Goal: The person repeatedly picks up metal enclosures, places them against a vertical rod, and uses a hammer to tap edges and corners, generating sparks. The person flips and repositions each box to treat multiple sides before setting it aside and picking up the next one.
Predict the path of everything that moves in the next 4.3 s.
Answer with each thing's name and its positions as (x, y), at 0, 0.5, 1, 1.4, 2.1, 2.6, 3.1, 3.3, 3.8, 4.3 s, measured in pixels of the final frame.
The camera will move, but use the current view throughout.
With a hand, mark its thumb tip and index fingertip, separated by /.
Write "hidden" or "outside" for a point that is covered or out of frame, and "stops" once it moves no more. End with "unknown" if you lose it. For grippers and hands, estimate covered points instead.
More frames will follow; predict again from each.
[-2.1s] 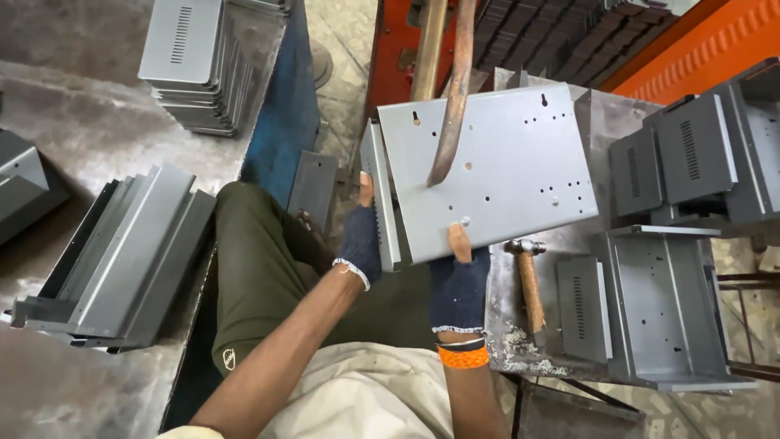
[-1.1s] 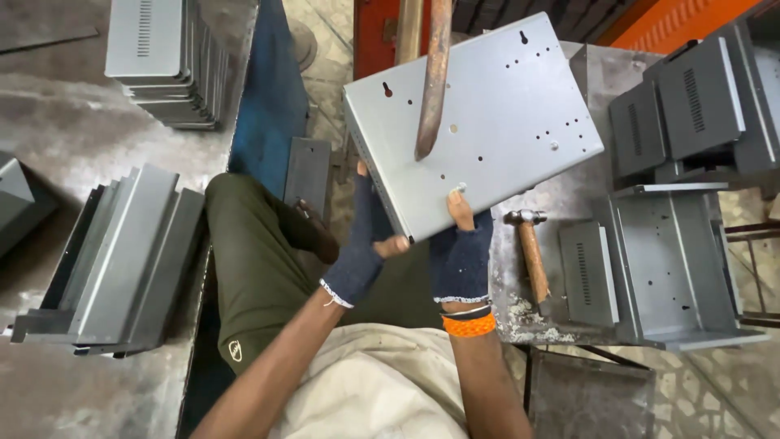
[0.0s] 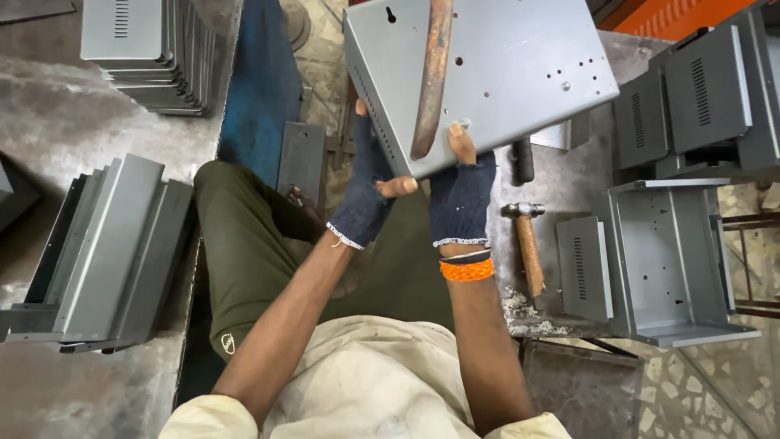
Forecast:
gray perforated metal enclosure: (478, 76) (475, 76) (482, 72) (486, 70) (468, 98) (489, 90) (498, 86) (491, 83) (492, 68) (467, 73)
left hand: (415, 186)/(355, 100) (414, 180)/(351, 97) (417, 180)/(360, 94) (422, 180)/(365, 99) (360, 137)/(375, 99) (389, 119)/(411, 103) (387, 126)/(406, 108) (392, 126)/(405, 98) (439, 158)/(417, 106) (409, 163)/(372, 96)
right hand: (459, 132)/(463, 123) (461, 122)/(462, 118) (462, 124)/(466, 118) (465, 129)/(472, 121) (518, 141)/(515, 126) (534, 145)/(529, 134) (527, 145)/(528, 137) (530, 145)/(531, 131) (552, 110)/(542, 104) (529, 123)/(523, 112)

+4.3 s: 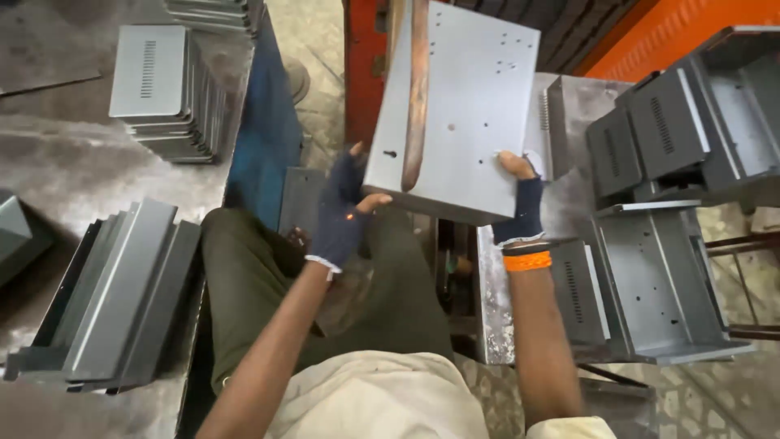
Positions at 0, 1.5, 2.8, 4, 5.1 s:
gray perforated metal enclosure: (453, 112) (451, 154) (431, 168) (426, 180) (428, 144)
wooden-handled ball-peen hammer: (523, 276) (523, 276) (447, 279) (477, 270) (485, 284)
left hand: (403, 196)/(365, 137) (401, 195)/(382, 147) (404, 208)/(374, 178) (358, 212)/(372, 220) (336, 172)/(364, 177)
right hand: (515, 155)/(509, 144) (475, 187)/(465, 178) (433, 256)/(441, 229) (471, 238)/(465, 242) (490, 259)/(481, 260)

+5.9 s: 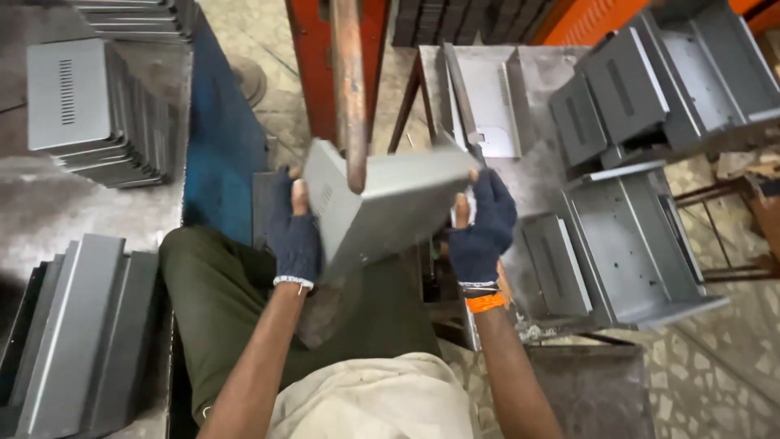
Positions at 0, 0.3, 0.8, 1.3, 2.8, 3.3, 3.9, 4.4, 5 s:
gray perforated metal enclosure: (388, 205) (386, 200) (436, 156) (435, 155) (405, 213) (351, 250) (258, 139) stops
left hand: (303, 181)/(305, 179) (341, 176)/(327, 129) (350, 194)/(333, 137) (350, 198)/(332, 145) (252, 202)/(273, 187) (302, 211)/(301, 245) (329, 139)/(310, 146) (321, 141)/(312, 135) (326, 148)/(314, 138)
right hand: (455, 194)/(471, 172) (392, 154)/(402, 167) (401, 134)/(412, 138) (397, 134)/(412, 141) (400, 171)/(410, 192) (473, 207)/(438, 180) (358, 208)/(381, 149) (357, 204)/(379, 147) (356, 213)/(372, 160)

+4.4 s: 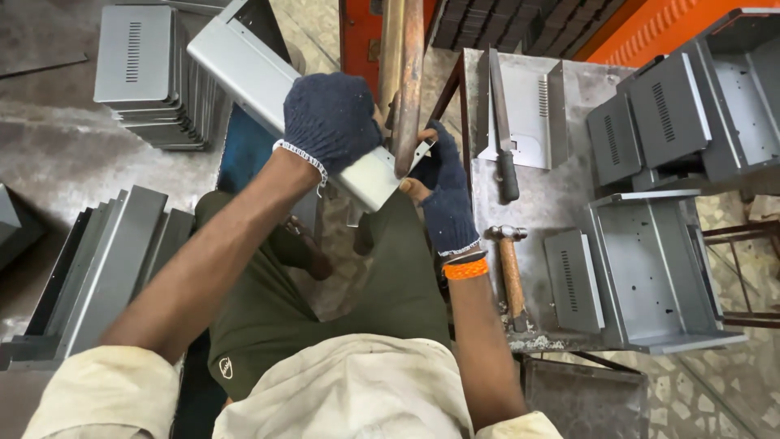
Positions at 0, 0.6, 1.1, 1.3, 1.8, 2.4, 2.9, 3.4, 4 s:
gray perforated metal enclosure: (305, 110) (296, 118) (292, 112) (302, 114) (303, 89) (317, 138) (353, 286) (368, 296) (465, 326)
wooden-handled ball-peen hammer: (509, 271) (509, 271) (509, 271) (509, 271) (509, 271) (509, 271) (504, 259) (485, 299) (508, 246)
left hand: (365, 120)/(357, 114) (369, 128)/(358, 117) (383, 130)/(362, 120) (377, 111)/(368, 105) (378, 105)/(369, 101) (383, 132)/(365, 135) (364, 186)/(354, 209) (372, 187)/(365, 211) (407, 200)/(392, 223)
right hand: (394, 184)/(422, 132) (391, 193)/(414, 142) (426, 198)/(439, 134) (461, 141)/(426, 127) (483, 132)/(426, 127) (476, 163)/(448, 148) (499, 242)/(502, 247) (489, 269)/(484, 276) (501, 251)/(515, 226)

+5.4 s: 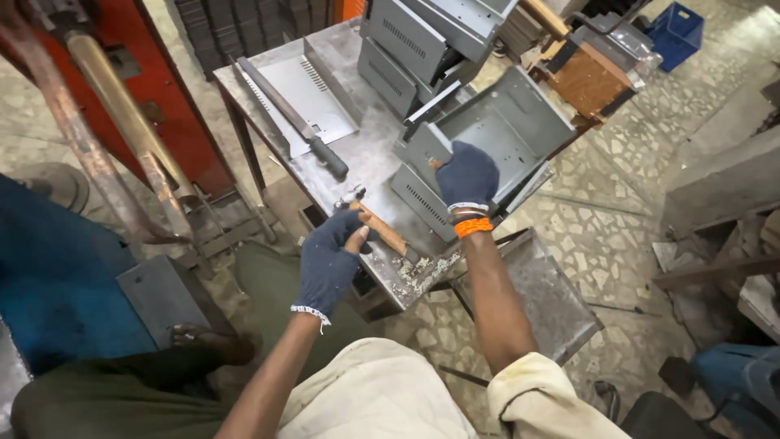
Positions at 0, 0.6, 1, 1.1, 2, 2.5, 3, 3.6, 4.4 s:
gray perforated metal enclosure: outside outside outside outside outside outside outside (349, 86) (211, 169)
small gray vented metal panel: outside outside outside outside outside outside outside (102, 277) (122, 284)
left hand: (362, 228)/(367, 216) (246, 274)/(242, 246) outside outside outside outside outside (98, 275)/(140, 244) (125, 273)/(155, 254)
right hand: (434, 164)/(450, 151) (308, 241)/(312, 234) (107, 349)/(113, 341) (28, 380)/(33, 371) outside/(3, 254) outside/(34, 231) outside (350, 131)/(357, 128) (247, 194)/(260, 197)

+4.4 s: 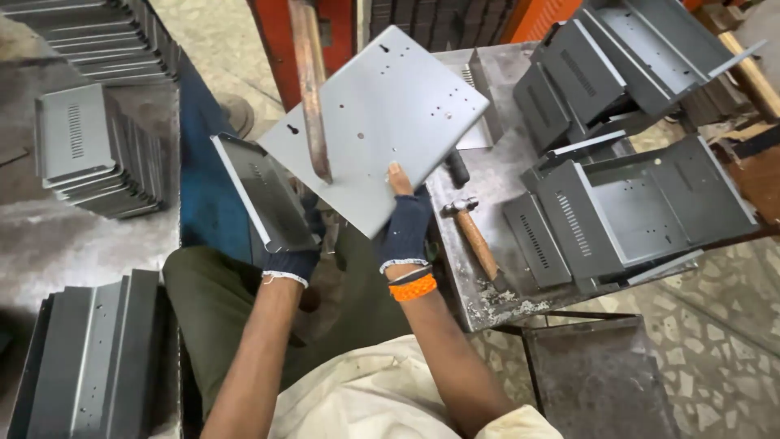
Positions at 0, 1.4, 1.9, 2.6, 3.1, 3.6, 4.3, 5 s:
gray perforated metal enclosure: (375, 128) (376, 137) (385, 140) (366, 134) (358, 105) (354, 101) (363, 115) (349, 128)
small gray vented metal panel: (262, 195) (241, 176) (302, 208) (290, 187) (273, 158) (278, 148) (288, 157) (364, 215)
left hand: (266, 188)/(293, 182) (237, 184)/(274, 180) (279, 199)/(307, 208) (322, 217)/(271, 180) (341, 225)/(255, 145) (335, 205)/(257, 133) (334, 220)/(270, 147) (260, 188)/(279, 161)
right hand: (393, 161)/(399, 168) (369, 192)/(382, 181) (383, 203)/(391, 189) (376, 200)/(354, 183) (378, 171)/(362, 150) (357, 148)/(361, 140) (361, 163)/(377, 160) (421, 154)/(418, 148)

